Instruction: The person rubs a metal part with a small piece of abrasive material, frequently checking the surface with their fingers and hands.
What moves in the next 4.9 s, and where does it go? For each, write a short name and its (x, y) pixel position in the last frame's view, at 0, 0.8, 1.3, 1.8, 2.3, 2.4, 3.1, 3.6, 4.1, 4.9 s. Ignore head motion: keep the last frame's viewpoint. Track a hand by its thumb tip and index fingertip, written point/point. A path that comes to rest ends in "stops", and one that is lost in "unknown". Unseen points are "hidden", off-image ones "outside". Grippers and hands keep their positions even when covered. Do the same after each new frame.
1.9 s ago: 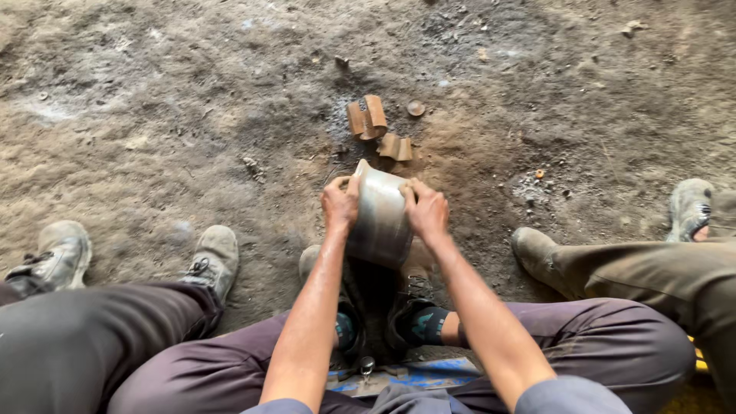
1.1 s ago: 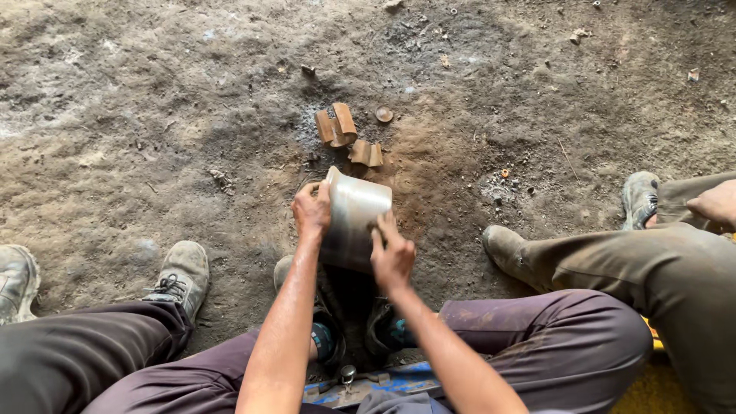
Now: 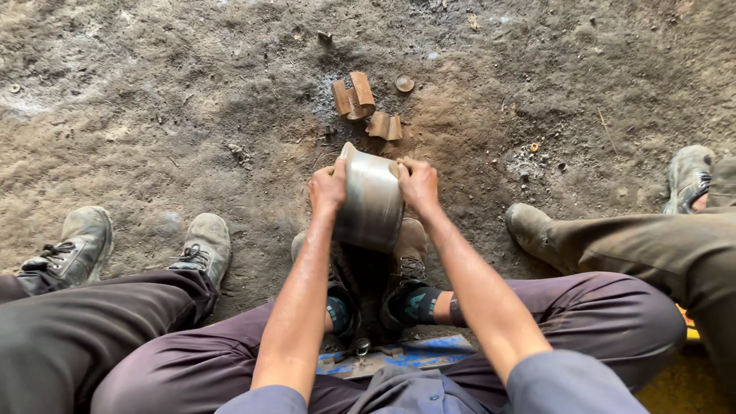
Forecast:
flanged silver metal cylinder: (369, 199) (375, 218) (379, 179) (377, 181) (377, 182) (376, 185) (376, 195) (377, 199) (375, 199) (376, 214)
small brown sandpaper piece: (398, 169) (411, 201) (406, 198) (400, 219) (402, 179) (405, 169) (396, 203) (401, 186) (402, 167) (411, 191)
left hand: (340, 157)/(337, 167) (368, 173)/(356, 169) (353, 155)/(350, 166) (356, 156)/(346, 157) (356, 169)/(345, 159) (354, 172)/(344, 164) (357, 156)/(342, 176) (355, 172)/(343, 184) (352, 181)/(344, 184) (365, 174)/(343, 186)
right hand: (398, 163)/(399, 158) (410, 194)/(412, 189) (405, 196)/(415, 184) (393, 217)/(400, 208) (411, 170)/(417, 172) (412, 159)/(417, 164) (397, 197)/(419, 199) (401, 189)/(400, 193) (403, 162)/(402, 154) (414, 192)/(408, 185)

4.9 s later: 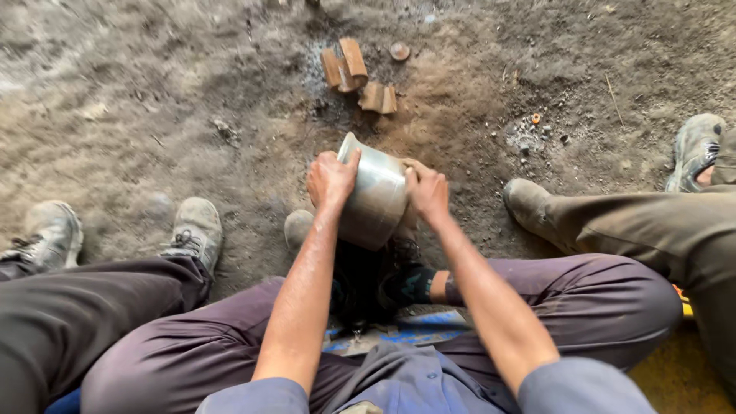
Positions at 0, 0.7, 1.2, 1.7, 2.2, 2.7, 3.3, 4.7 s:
flanged silver metal cylinder: (373, 193) (374, 192) (376, 190) (375, 191) (374, 192) (376, 195) (378, 197) (374, 174)
small brown sandpaper piece: (408, 168) hidden hidden hidden (408, 167) (408, 163) (419, 175) (408, 193)
left hand: (360, 151)/(338, 165) (359, 149)/(342, 166) (361, 149)/(342, 165) (361, 145)/(343, 160) (351, 138)/(340, 163) (355, 143)/(341, 162) (356, 145)/(347, 167) (355, 137)/(338, 139)
right hand: (411, 169)/(405, 161) (384, 193)/(384, 174) (372, 212)/(376, 184) (391, 174)/(387, 163) (406, 166)/(406, 160) (410, 162)/(408, 157) (421, 174)/(425, 168) (400, 202)/(415, 180)

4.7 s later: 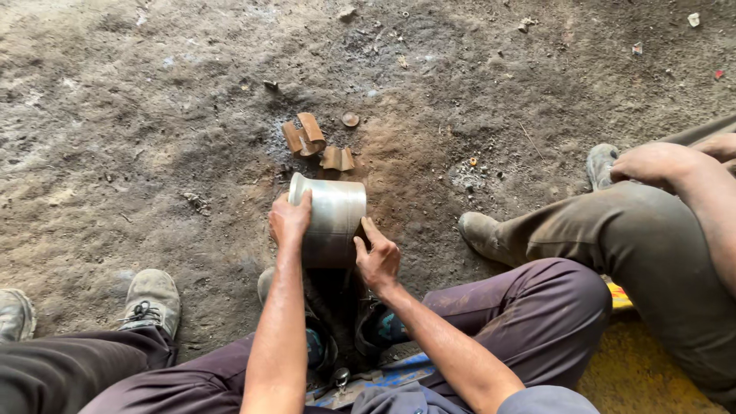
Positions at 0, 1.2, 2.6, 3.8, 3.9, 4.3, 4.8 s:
small brown sandpaper piece: (362, 233) (346, 192) hidden hidden hidden (340, 193) hidden
right hand: (356, 243)/(367, 221) (345, 188)/(342, 185) (348, 207)/(345, 206) (350, 199)/(343, 192) (348, 218)/(340, 209) (342, 194)/(339, 185) (339, 196)/(338, 186)

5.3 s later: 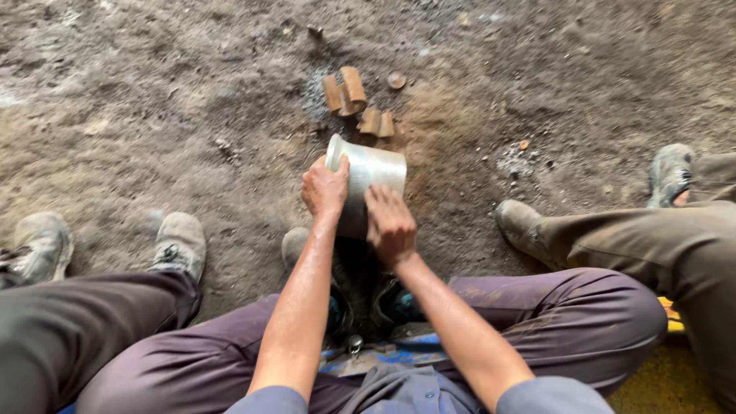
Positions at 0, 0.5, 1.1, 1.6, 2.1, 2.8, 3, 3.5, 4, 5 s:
flanged silver metal cylinder: (366, 189) (368, 192) (366, 190) (366, 185) (364, 189) (368, 190) (370, 189) (373, 183) (365, 220) (384, 200)
left hand: (345, 155)/(331, 161) (347, 155)/(331, 169) (346, 155)/(331, 169) (345, 152)/(328, 165) (344, 157)/(329, 167) (347, 162)/(333, 171) (347, 161)/(334, 172) (354, 165)/(343, 169) (369, 224)/(314, 224) (387, 265)/(336, 271)
right hand: (377, 209)/(371, 192) (379, 222)/(375, 206) (380, 215)/(377, 200) (383, 198)/(383, 183) (383, 164)/(383, 156) (365, 192)/(366, 176) (372, 185)/(374, 184) (401, 196)/(407, 194) (412, 228)/(422, 223) (414, 238)/(422, 231)

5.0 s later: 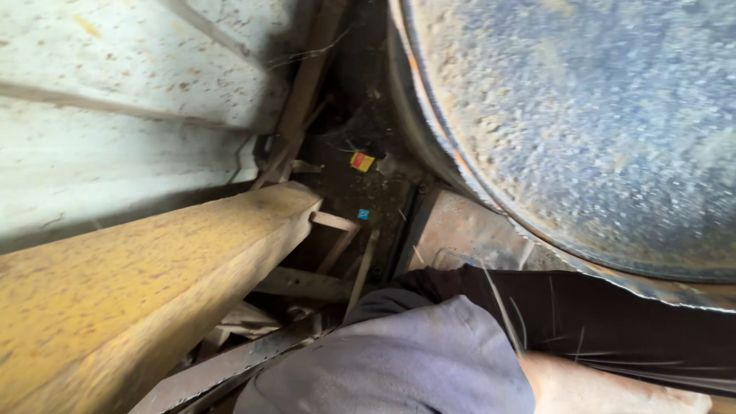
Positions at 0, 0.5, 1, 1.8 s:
left hand: (687, 334)/(697, 267) outside outside outside
right hand: (650, 341)/(658, 354) outside outside outside

